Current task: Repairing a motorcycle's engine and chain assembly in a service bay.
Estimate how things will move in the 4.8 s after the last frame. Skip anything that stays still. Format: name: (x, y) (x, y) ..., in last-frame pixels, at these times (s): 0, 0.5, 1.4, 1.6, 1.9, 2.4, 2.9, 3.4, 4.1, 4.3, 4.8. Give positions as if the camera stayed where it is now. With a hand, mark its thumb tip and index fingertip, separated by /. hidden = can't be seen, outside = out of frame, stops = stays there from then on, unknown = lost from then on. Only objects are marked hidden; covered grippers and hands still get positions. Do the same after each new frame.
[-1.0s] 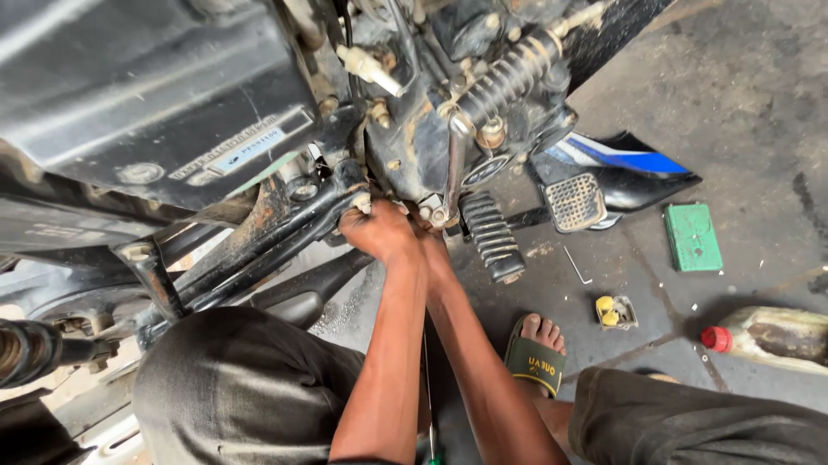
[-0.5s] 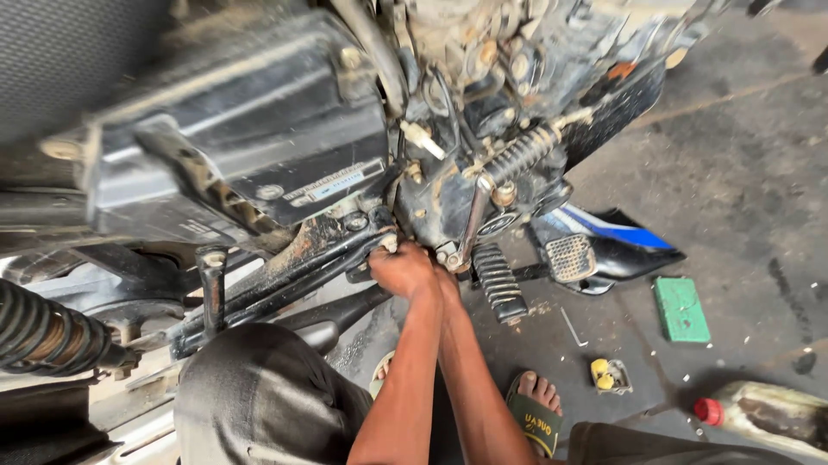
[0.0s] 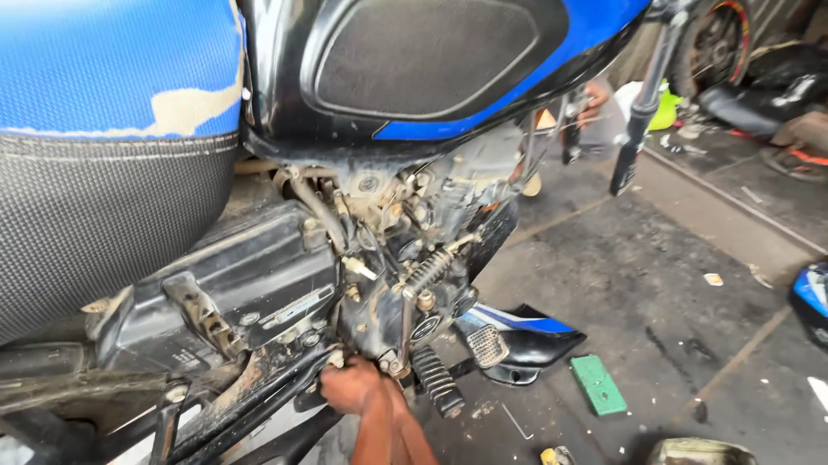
left hand: (355, 355)/(353, 370) (348, 346)/(346, 363) (338, 361)/(345, 377) (340, 375)/(346, 387) (332, 415)/(336, 402) (323, 414)/(328, 404) (323, 415)/(331, 410) (323, 411)/(329, 405) (332, 396)/(328, 384) (341, 395)/(338, 387) (344, 389)/(330, 368)
right hand: (349, 417)/(331, 413) (339, 369)/(325, 369) (350, 421)/(334, 415) (355, 411)/(338, 405) (359, 377)/(354, 379) (355, 371)/(356, 378) (362, 367)/(360, 375) (362, 369)/(357, 378) (375, 391)/(371, 401) (409, 395)/(405, 404) (429, 393)/(425, 401)

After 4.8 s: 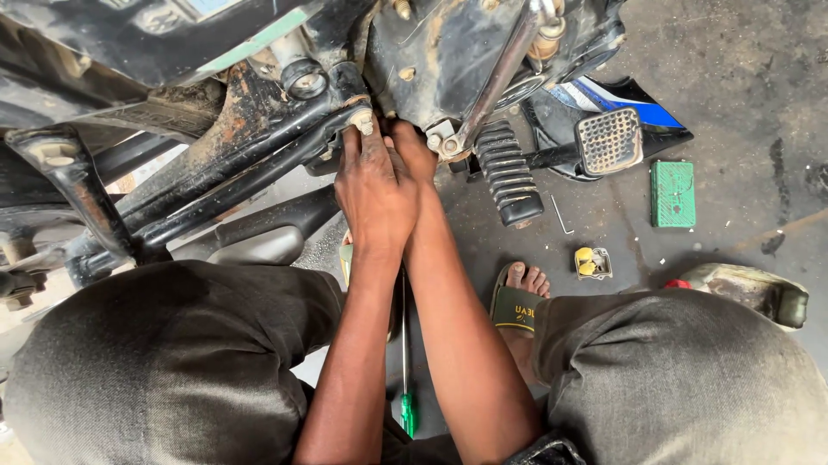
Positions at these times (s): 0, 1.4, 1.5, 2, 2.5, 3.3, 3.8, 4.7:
left hand: (390, 149)/(374, 113) (387, 152)/(379, 135) (387, 149)/(382, 142) (397, 153)/(388, 156) (400, 162)/(384, 151) (436, 199)/(428, 159) (432, 189)/(425, 168) (432, 186)/(427, 164)
right hand: (485, 183)/(477, 191) (397, 123)/(399, 135) (395, 124)/(394, 135) (397, 128)/(391, 133) (391, 125)/(385, 121) (526, 186)/(512, 180) (615, 50)/(607, 56) (628, 61)/(619, 78)

